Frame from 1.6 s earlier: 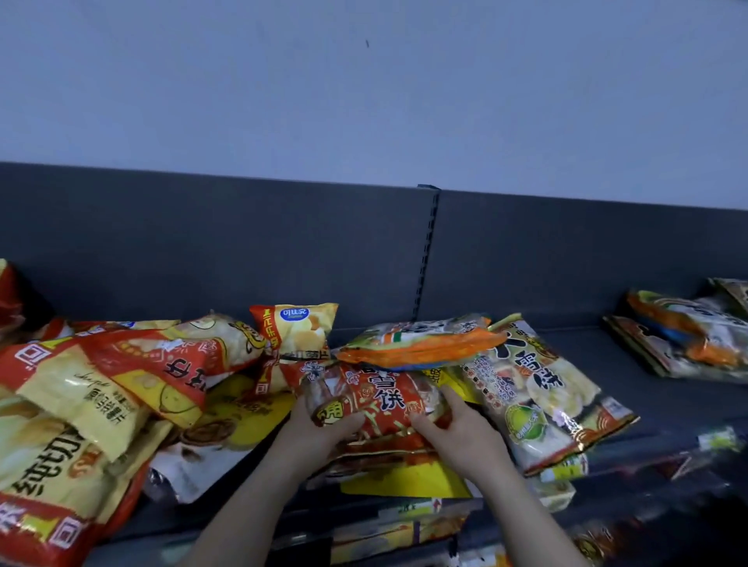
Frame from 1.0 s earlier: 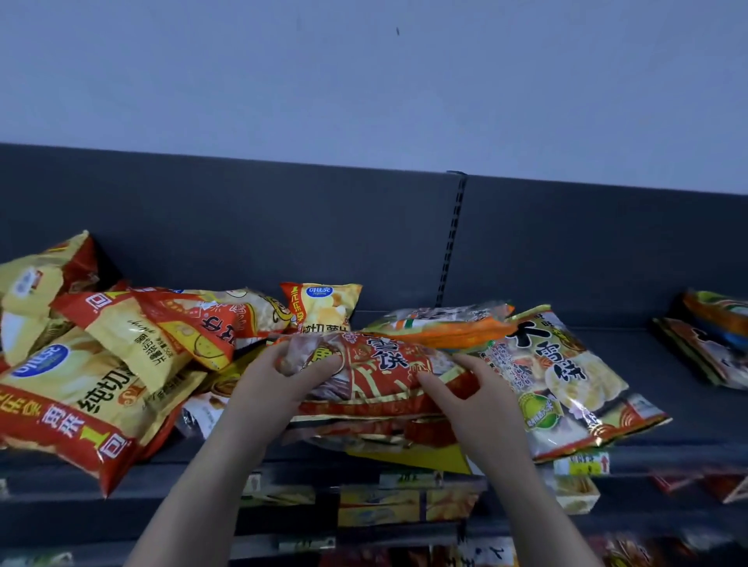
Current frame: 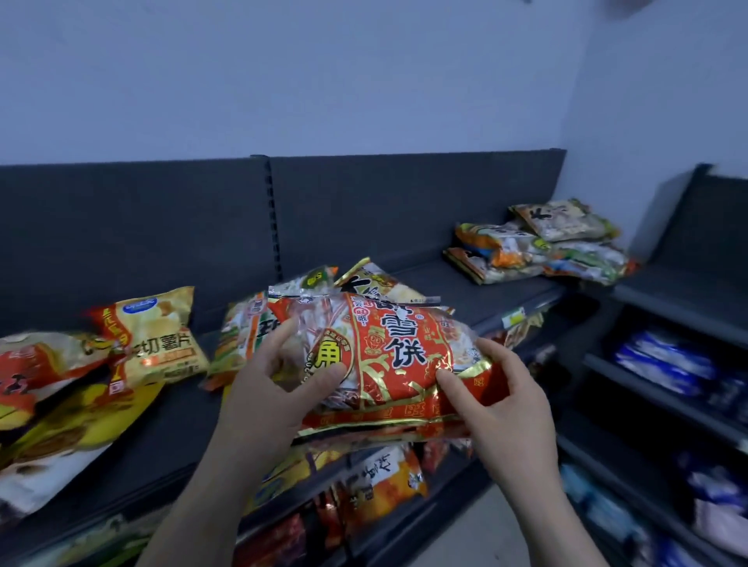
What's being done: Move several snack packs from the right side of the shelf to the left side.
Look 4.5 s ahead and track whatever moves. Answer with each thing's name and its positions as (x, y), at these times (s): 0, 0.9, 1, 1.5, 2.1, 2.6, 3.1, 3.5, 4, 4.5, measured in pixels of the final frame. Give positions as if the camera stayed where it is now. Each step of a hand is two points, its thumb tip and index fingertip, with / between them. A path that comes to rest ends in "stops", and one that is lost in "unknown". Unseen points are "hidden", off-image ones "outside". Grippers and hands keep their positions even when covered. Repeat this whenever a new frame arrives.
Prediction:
red Want Want snow cracker bag: (392, 365) (561, 273) (556, 258) (536, 211) (532, 226) stops
orange and white Want Want senbei bag: (257, 327) (257, 327) (257, 327) (257, 327) (257, 327) (257, 327) (257, 327) (257, 327) (279, 325) (296, 296)
left hand: (340, 365)/(301, 306) (566, 258)/(538, 230) (559, 243)/(533, 217) (533, 200)/(512, 183) (536, 211)/(518, 208) (496, 229)/(474, 225) (420, 267)/(390, 272) (327, 306)/(279, 322) (306, 311)/(253, 344) (311, 292)/(250, 301)
right hand: (437, 370)/(473, 335) (622, 266)/(639, 248) (614, 251)/(629, 236) (576, 203)/(589, 193) (559, 221)/(570, 207) (509, 228)/(500, 217) (448, 258)/(430, 240) (365, 271)/(353, 254) (325, 279)/(321, 263) (341, 256)/(347, 249)

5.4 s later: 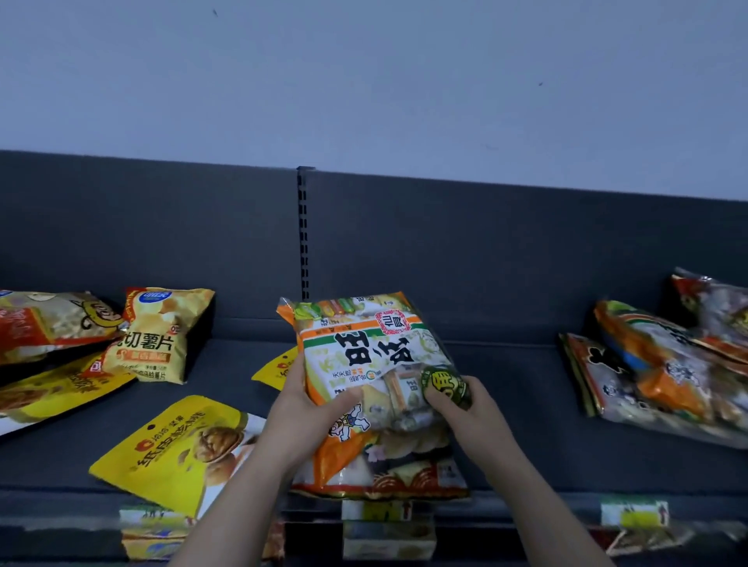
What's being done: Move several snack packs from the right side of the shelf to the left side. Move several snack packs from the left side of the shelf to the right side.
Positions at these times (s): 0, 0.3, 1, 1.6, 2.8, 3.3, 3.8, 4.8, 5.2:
orange and white Want Want senbei bag: (368, 368) (446, 337) outside outside outside stops
white and gold big snow cracker bag: (392, 468) (392, 468) (392, 468) (392, 468) (554, 401) (558, 399) (550, 390) stops
yellow walnut pouch: (278, 369) (278, 369) (278, 369) (278, 369) (278, 369) (278, 369) (278, 369) (222, 434) (206, 429)
yellow walnut pouch: (187, 456) (187, 456) (187, 456) (187, 456) (187, 456) (187, 456) (187, 456) (212, 485) (203, 487)
left hand: (367, 389)/(332, 346) (447, 370)/(418, 327) outside/(715, 268) (699, 305)/(652, 284) (540, 379)/(508, 348) (497, 358)/(465, 338) (331, 398)/(298, 404) (202, 415)/(152, 437) (182, 428)/(172, 448)
right hand: (429, 384)/(440, 380) (506, 357)/(513, 354) outside outside (579, 389)/(569, 364) (524, 375)/(515, 353) (381, 383)/(379, 375) (234, 403)/(272, 405) (217, 408)/(237, 398)

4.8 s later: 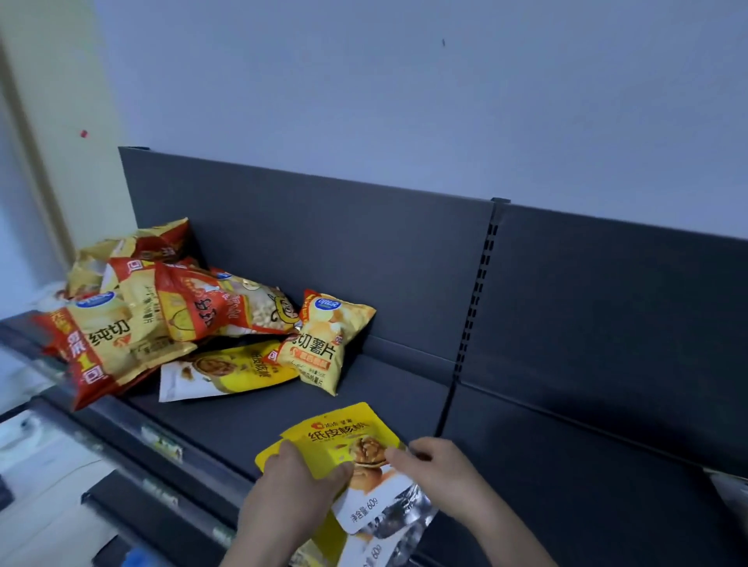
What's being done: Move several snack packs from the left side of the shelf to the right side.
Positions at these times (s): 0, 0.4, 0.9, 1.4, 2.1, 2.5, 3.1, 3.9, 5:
yellow walnut pouch: (356, 462) (347, 453) (296, 312) (212, 240) (215, 253) (215, 253) hidden hidden hidden
yellow walnut pouch: (351, 532) (343, 533) (242, 328) (190, 250) (199, 260) (204, 266) hidden hidden hidden
left hand: (355, 450)/(304, 450) (336, 458)/(323, 475) (271, 328)/(258, 307) (214, 233)/(191, 231) (236, 220)/(230, 208) (345, 310)/(347, 296) (581, 519)/(555, 463) outside outside
right hand: (385, 446)/(423, 463) (369, 447)/(383, 436) (310, 335)/(331, 304) (242, 238)/(251, 262) (274, 244)/(287, 240) (373, 326)/(396, 311) outside/(678, 549) outside unknown

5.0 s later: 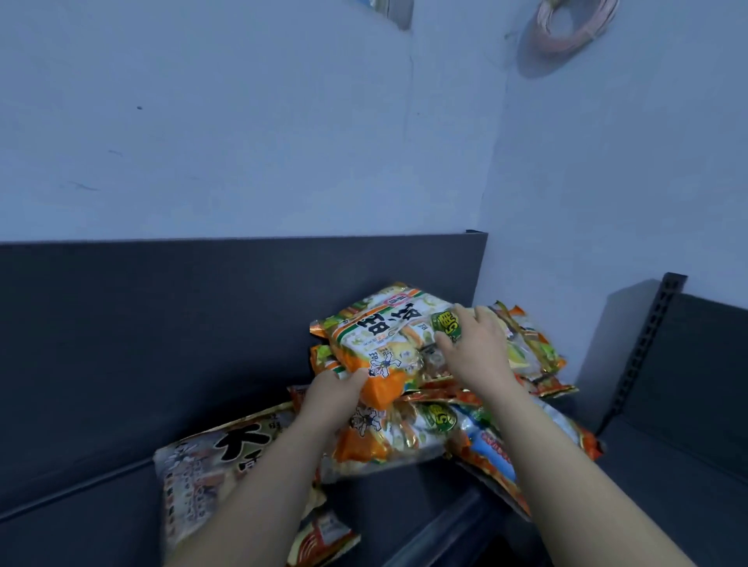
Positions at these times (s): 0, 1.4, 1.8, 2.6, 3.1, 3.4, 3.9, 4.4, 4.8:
orange and white Want Want senbei bag: (392, 337) (142, 431) (117, 446) (88, 457) stops
white and gold big snow cracker bag: (234, 485) (234, 485) (234, 485) (242, 508) (247, 469) (328, 416) (447, 318) (453, 322) (454, 313)
left hand: (365, 365)/(361, 389) (0, 446)/(17, 390) (30, 485)/outside (166, 549)/(141, 534) (141, 539)/(162, 532) (241, 470)/(233, 438) (428, 327)/(419, 305) (469, 317)/(441, 302) (395, 334)/(372, 323)
right hand: (438, 332)/(455, 308) (158, 449)/(189, 397) (161, 475)/(172, 442) (258, 532)/(298, 486) (236, 481)/(265, 429) (354, 444)/(376, 406) (513, 333)/(517, 319) (510, 334)/(506, 341) (443, 332)/(439, 317)

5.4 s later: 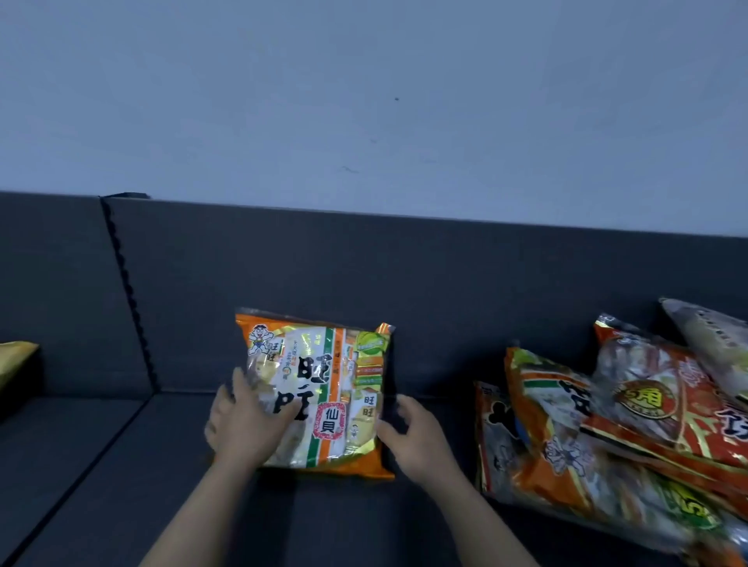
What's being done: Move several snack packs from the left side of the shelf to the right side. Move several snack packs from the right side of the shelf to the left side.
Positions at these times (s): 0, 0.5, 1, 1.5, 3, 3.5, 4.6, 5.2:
orange and white Want Want senbei bag: (316, 395) (396, 377) (394, 384) (394, 382) (391, 320) stops
orange and white Want Want senbei bag: (596, 456) (596, 456) (596, 456) (596, 456) (550, 380) (416, 401) (397, 407) (386, 408)
left hand: (302, 399)/(237, 366) (357, 412)/(333, 356) (361, 377)/(314, 339) (340, 299)/(331, 309) (516, 333)/(525, 299) (397, 310)/(421, 280) (377, 434)/(335, 374) (509, 481)/(480, 472)
right hand: (373, 420)/(390, 395) (428, 405)/(448, 367) (403, 420)/(465, 385) (394, 427)/(464, 383) (622, 427)/(622, 427) (466, 389)/(481, 358) (411, 444)/(457, 388) (565, 479)/(579, 447)

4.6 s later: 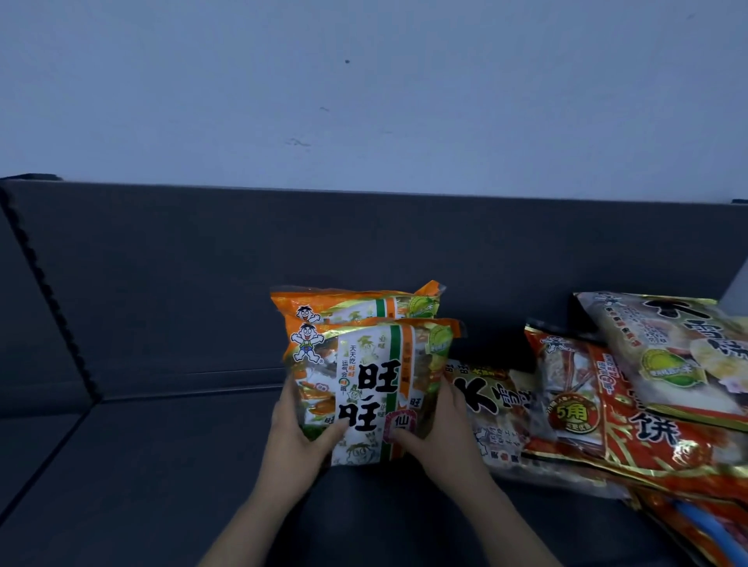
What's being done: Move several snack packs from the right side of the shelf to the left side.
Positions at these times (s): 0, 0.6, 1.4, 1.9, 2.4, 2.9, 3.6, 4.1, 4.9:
red Want Want snow cracker bag: (637, 423) (637, 423) (637, 423) (637, 423) (614, 415) (605, 402) (548, 419) (342, 493) (154, 416)
white and gold big snow cracker bag: (676, 353) (676, 353) (676, 353) (676, 353) (685, 348) (688, 347) (659, 391) (659, 391) hidden
white and gold big snow cracker bag: (503, 423) (503, 423) (522, 396) (518, 413) (513, 444) stops
left hand: (349, 422)/(301, 365) (481, 452)/(454, 447) (495, 379)/(491, 386) (503, 408)/(492, 390) (635, 420)/(566, 411) (607, 417)/(578, 387) (528, 477)/(478, 444) outside/(236, 488) (83, 445)/(71, 411)
right hand: (385, 427)/(428, 366) (532, 444)/(544, 412) (590, 447)/(586, 426) (661, 417)/(653, 385) (706, 405)/(704, 372) (697, 393)/(688, 361) (668, 466)/(662, 383) outside/(454, 438) (176, 446)/(218, 374)

